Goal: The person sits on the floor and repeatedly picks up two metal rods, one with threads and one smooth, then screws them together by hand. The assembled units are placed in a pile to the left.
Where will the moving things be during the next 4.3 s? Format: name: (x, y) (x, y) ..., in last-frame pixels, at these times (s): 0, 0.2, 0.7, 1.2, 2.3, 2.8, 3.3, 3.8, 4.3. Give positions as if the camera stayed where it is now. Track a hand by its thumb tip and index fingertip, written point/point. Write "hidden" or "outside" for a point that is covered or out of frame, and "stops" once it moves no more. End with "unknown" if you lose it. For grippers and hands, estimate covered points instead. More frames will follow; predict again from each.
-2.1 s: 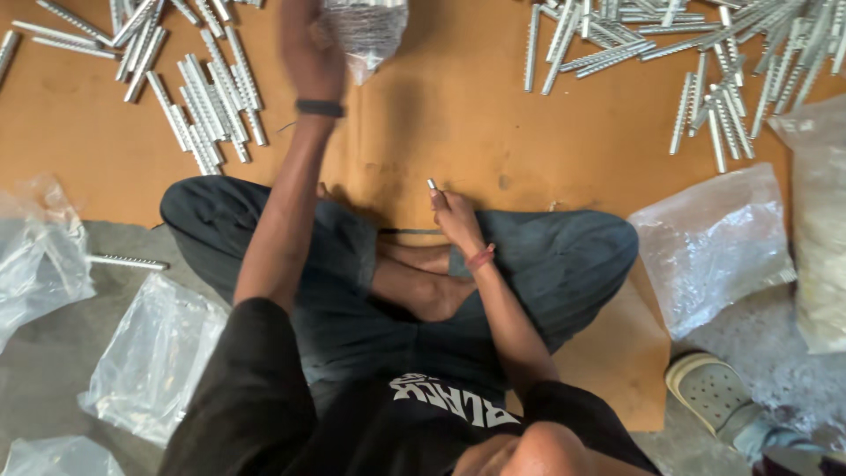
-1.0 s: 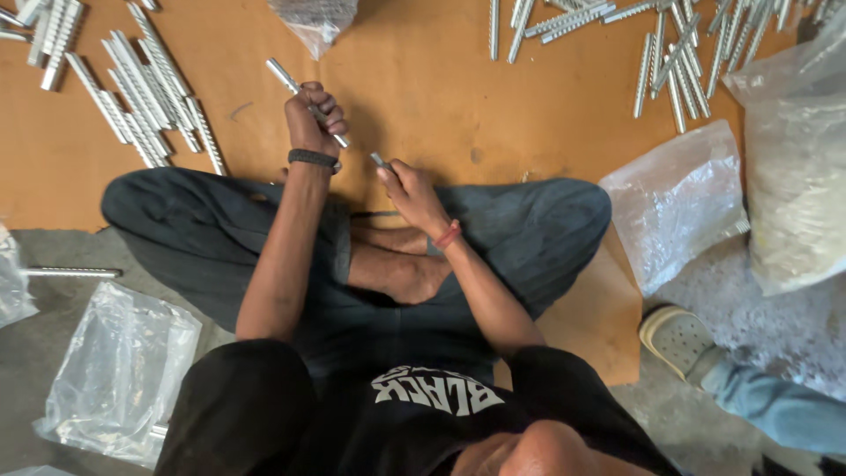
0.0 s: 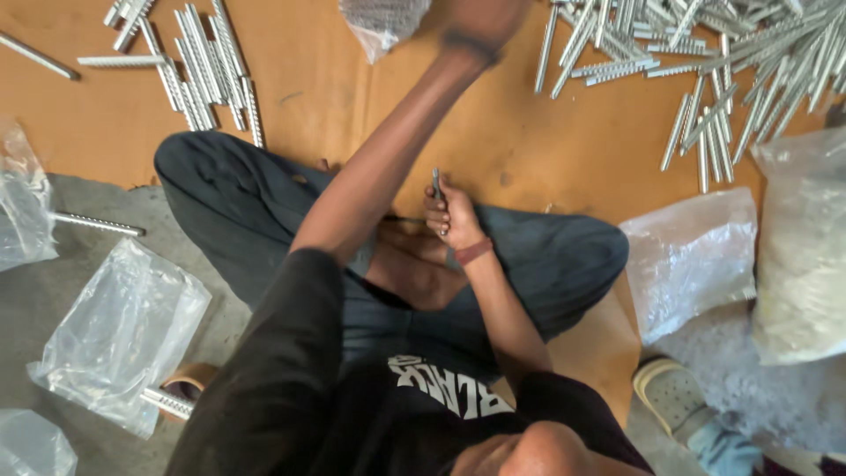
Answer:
short smooth metal rod tool: (438, 196) (434, 194) (435, 189) (437, 162) (443, 189) (445, 185) (428, 165) (423, 205) (443, 187)
threaded silver metal rod: (252, 112) (252, 112) (318, 127) (390, 144) hidden hidden hidden hidden hidden
threaded silver metal rod: hidden hidden (247, 32) (247, 32) (247, 32) (233, 13) (362, 127) (385, 143) hidden
left hand: outside (279, 35)/(256, 18) (289, 97)/(280, 93) (425, 154)/(411, 152) (522, 32)/(528, 25) (244, 19)/(233, 15) (391, 138)/(378, 136) (395, 161)/(389, 155) (526, 19)/(526, 19)
right hand: (441, 178)/(434, 193) (439, 175)/(431, 192) (440, 171)/(430, 188) (437, 166)/(433, 183) (448, 172)/(438, 188) (451, 165)/(439, 182) (428, 167)/(424, 182) (422, 185)/(417, 209) (448, 170)/(439, 187)

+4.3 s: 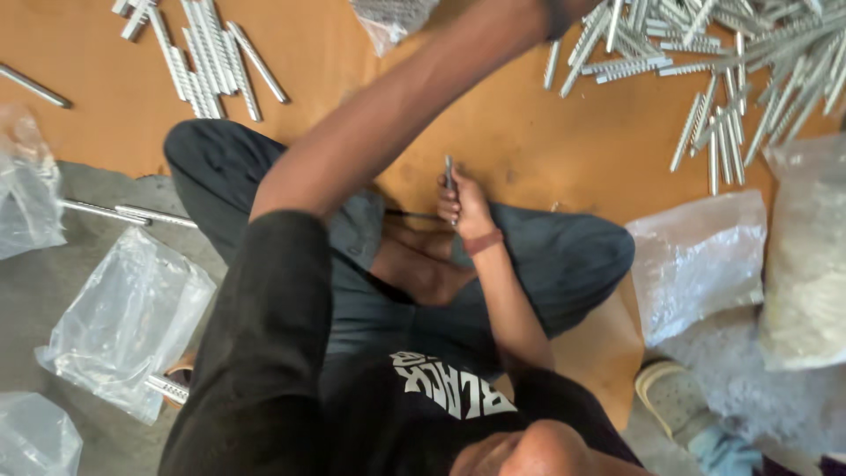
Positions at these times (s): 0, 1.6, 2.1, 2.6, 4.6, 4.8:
short smooth metal rod tool: (449, 182) (422, 198) (443, 180) (445, 181) (442, 184) (439, 188)
threaded silver metal rod: (258, 62) (404, 108) hidden hidden hidden hidden
threaded silver metal rod: (243, 77) (243, 77) (243, 77) (264, 57) hidden hidden
left hand: (537, 14)/(537, 14) (410, 143)/(410, 134) outside (259, 49)/(248, 49) unknown
right hand: (455, 165)/(445, 183) (428, 183)/(419, 204) (448, 164)/(437, 181) (451, 162)/(440, 180) (450, 169)/(439, 184) (445, 170)/(434, 188)

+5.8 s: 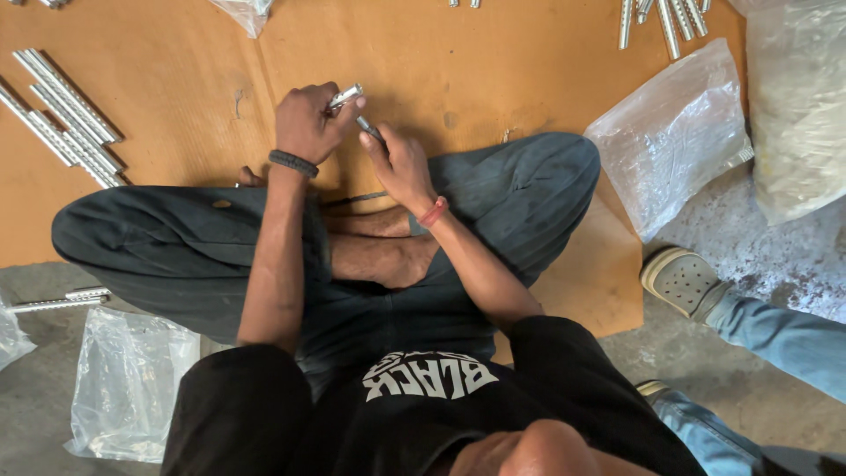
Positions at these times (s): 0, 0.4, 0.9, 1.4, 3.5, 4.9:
short smooth metal rod tool: (371, 131) (374, 137) (368, 168) (381, 149) (365, 143) (362, 179)
threaded silver metal rod: (328, 106) (300, 111) (300, 67) hidden hidden hidden
threaded silver metal rod: (63, 97) (63, 97) (63, 97) (63, 97) (63, 97) (301, 123)
left hand: (354, 100)/(328, 111) (335, 126)/(319, 125) (329, 80)/(324, 69) (67, 0)/outside (83, 3)/(0, 15) (328, 152)/(321, 146)
right hand: (364, 136)/(378, 147) (366, 143)/(383, 146) (365, 149)/(367, 174) (378, 128)/(377, 152) (366, 143)/(369, 164) (356, 160)/(359, 185)

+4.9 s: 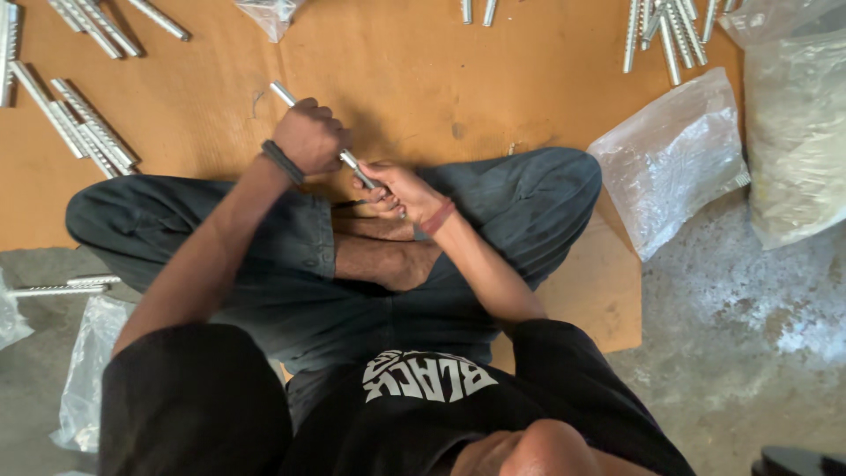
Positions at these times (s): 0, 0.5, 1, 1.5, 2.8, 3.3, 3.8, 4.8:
short smooth metal rod tool: (369, 181) (366, 151) (374, 150) (368, 147) (370, 148) (379, 176) (395, 151) (371, 154)
threaded silver metal rod: (313, 124) (375, 16) hidden hidden hidden hidden hidden hidden
threaded silver metal rod: (97, 122) (97, 122) (97, 122) (169, 113) (292, 145) (295, 110) hidden hidden
threaded silver metal rod: hidden hidden hidden hidden (201, 122) (201, 122) (201, 122) (302, 120)
left hand: (338, 154)/(332, 147) (403, 40)/(408, 34) (60, 17)/outside (181, 113)/(149, 128) (335, 159)/(340, 140) (319, 127)/(312, 113) (216, 23)/(181, 10) (355, 146)/(350, 145)
right hand: (364, 162)/(366, 187) (365, 150)/(372, 164) (371, 152)/(379, 168) (366, 150)/(375, 167) (371, 160)/(373, 147) (376, 158)/(370, 176) (397, 135)/(388, 152) (366, 155)/(375, 153)

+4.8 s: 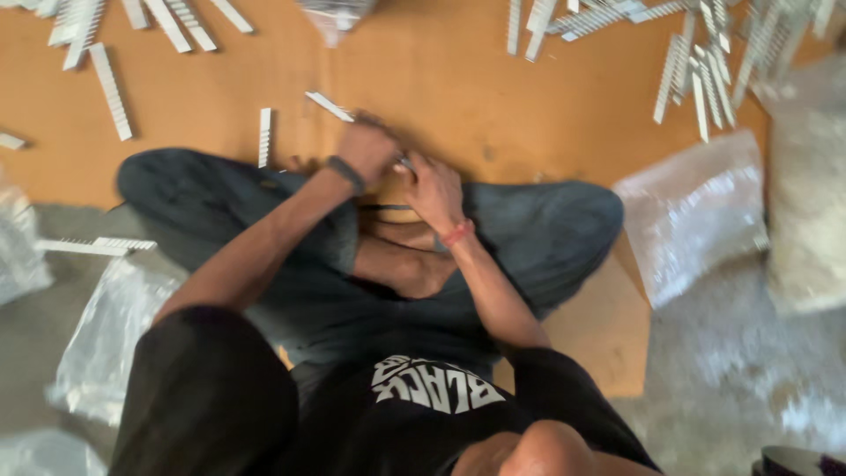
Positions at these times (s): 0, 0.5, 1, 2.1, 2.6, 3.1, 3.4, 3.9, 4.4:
short smooth metal rod tool: (406, 164) (402, 177) (417, 167) (401, 171) (393, 187) (413, 178) (416, 174) (334, 94) (437, 154)
threaded silver metal rod: (352, 122) (358, 82) hidden hidden hidden hidden hidden hidden hidden
threaded silver metal rod: hidden hidden hidden (365, 105) (400, 64) hidden hidden hidden hidden
threaded silver metal rod: (264, 140) (264, 140) (264, 140) (264, 140) (264, 140) (264, 140) (264, 140) (264, 140) (200, 207)
left hand: (390, 155)/(385, 153) (394, 105)/(389, 100) unknown
right hand: (401, 165)/(409, 164) (403, 163)/(395, 181) (420, 149)/(410, 168) (395, 167)/(396, 176) (396, 172)/(390, 191) (417, 160)/(407, 179) (416, 154)/(406, 172) (335, 102)/(352, 121) (430, 144)/(429, 160)

